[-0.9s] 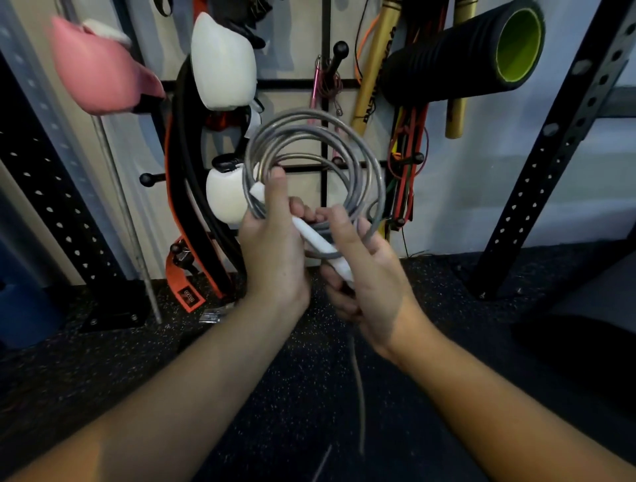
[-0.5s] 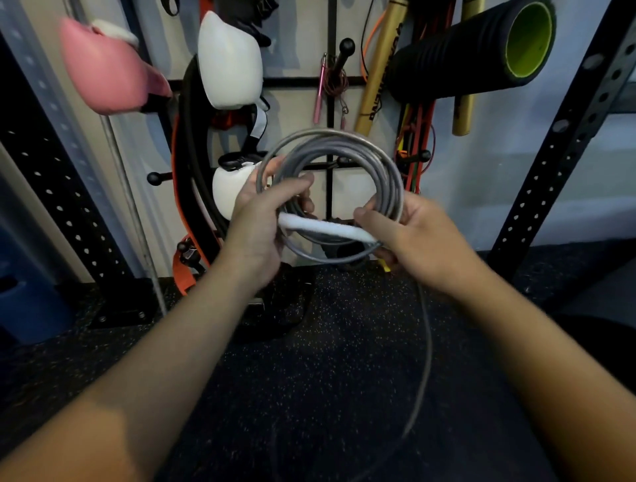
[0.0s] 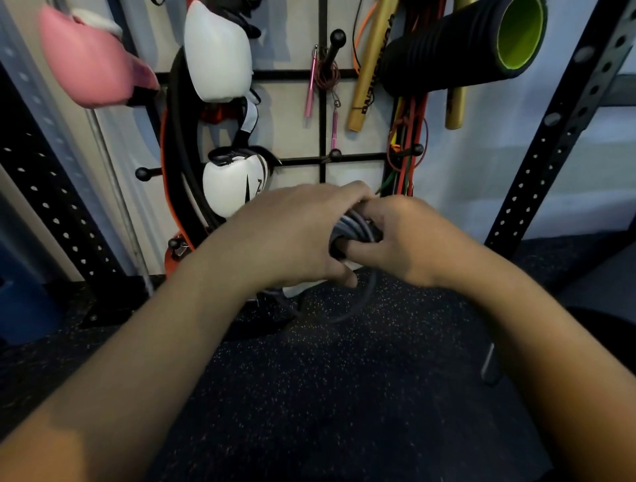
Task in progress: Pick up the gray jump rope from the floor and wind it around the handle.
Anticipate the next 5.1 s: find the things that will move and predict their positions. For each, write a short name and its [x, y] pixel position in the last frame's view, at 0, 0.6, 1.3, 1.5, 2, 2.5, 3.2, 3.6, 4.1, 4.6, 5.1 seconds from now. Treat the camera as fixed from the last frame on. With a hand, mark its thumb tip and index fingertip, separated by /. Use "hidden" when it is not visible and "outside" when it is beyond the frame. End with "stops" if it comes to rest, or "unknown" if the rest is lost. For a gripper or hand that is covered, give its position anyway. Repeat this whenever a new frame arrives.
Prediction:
gray jump rope with white handle: [338, 253] [327, 254] [341, 195] [342, 212] [328, 278] [352, 246] [323, 187] [333, 203] [337, 289] [341, 237] [351, 220]
left hand: [362, 287]/[378, 209] [355, 259]/[353, 238] [317, 167]/[313, 170] [302, 166]/[292, 133] [349, 288]/[366, 227] [350, 203]/[351, 223] [313, 176]/[326, 206] [321, 194]/[306, 141] [380, 308]/[375, 247] [352, 192]/[348, 197] [345, 174]/[334, 187]
right hand: [339, 249]/[353, 248] [344, 197]/[356, 211] [365, 178]/[360, 204] [366, 178]/[369, 216] [318, 239]/[328, 264] [402, 169]/[388, 225] [352, 198]/[340, 223] [364, 215]/[372, 230] [347, 272]/[356, 259] [415, 152]/[368, 205] [357, 219]/[354, 205]

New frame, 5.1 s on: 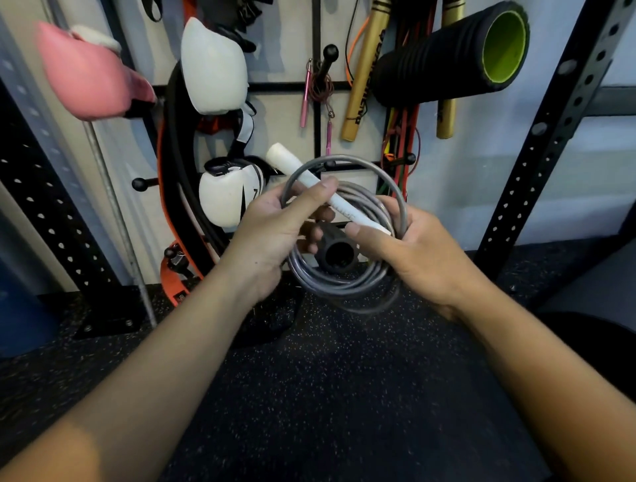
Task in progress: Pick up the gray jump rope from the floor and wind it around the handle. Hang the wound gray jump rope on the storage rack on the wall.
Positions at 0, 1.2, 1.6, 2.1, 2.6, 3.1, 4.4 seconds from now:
gray jump rope with white handle: [343, 231] [350, 242] [340, 214] [347, 220] [352, 221] [347, 235] [341, 168]
left hand: [336, 186]/[327, 198] [342, 211]/[337, 213] [310, 194]/[317, 214] [326, 187]/[308, 162] [337, 185]/[311, 123] [338, 193]/[325, 167] [318, 126]/[320, 138]
right hand: [349, 230]/[346, 216] [369, 233]/[363, 219] [364, 220]/[348, 227] [370, 206]/[363, 219] [377, 210]/[389, 166] [377, 207]/[374, 211] [361, 143]/[354, 158]

